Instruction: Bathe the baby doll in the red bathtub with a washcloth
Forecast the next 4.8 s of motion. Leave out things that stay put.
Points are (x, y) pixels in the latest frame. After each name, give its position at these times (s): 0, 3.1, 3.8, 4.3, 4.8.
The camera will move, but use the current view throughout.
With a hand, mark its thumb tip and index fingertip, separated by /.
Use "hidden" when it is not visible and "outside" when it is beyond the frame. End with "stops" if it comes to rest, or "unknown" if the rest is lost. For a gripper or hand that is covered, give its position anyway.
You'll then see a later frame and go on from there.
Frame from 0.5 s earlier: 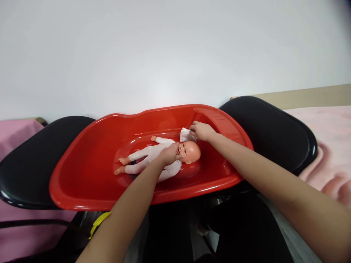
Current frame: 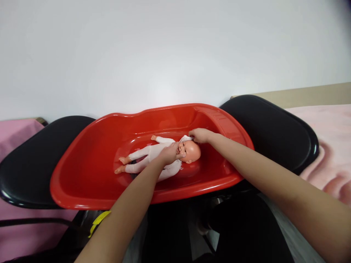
white washcloth: (186, 138) (201, 159) (192, 160) (193, 161) (195, 160)
right hand: (195, 140)/(191, 140) (193, 160)/(199, 160) (189, 160)/(190, 160) (192, 161)/(191, 159) (195, 161)/(195, 159)

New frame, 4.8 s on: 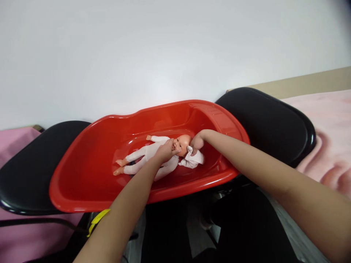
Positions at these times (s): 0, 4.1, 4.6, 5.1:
white washcloth: (192, 158) hidden hidden (189, 146)

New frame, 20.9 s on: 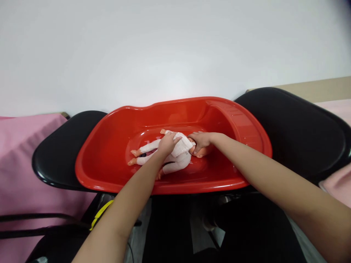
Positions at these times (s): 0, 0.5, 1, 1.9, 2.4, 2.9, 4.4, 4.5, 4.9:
white washcloth: (182, 144) (182, 145) (182, 147) (187, 150) (186, 149) (177, 143) hidden (141, 147) (167, 132)

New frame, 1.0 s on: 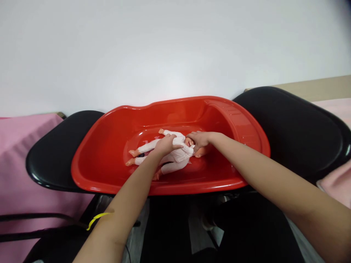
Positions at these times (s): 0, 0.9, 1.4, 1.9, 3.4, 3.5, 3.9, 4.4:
white washcloth: (180, 147) (186, 150) (184, 149) (176, 143) hidden (140, 147) (166, 132) (170, 145)
left hand: (182, 147)/(176, 138) (187, 149)/(189, 145) (186, 145)/(187, 143) (175, 140)/(176, 138) unknown

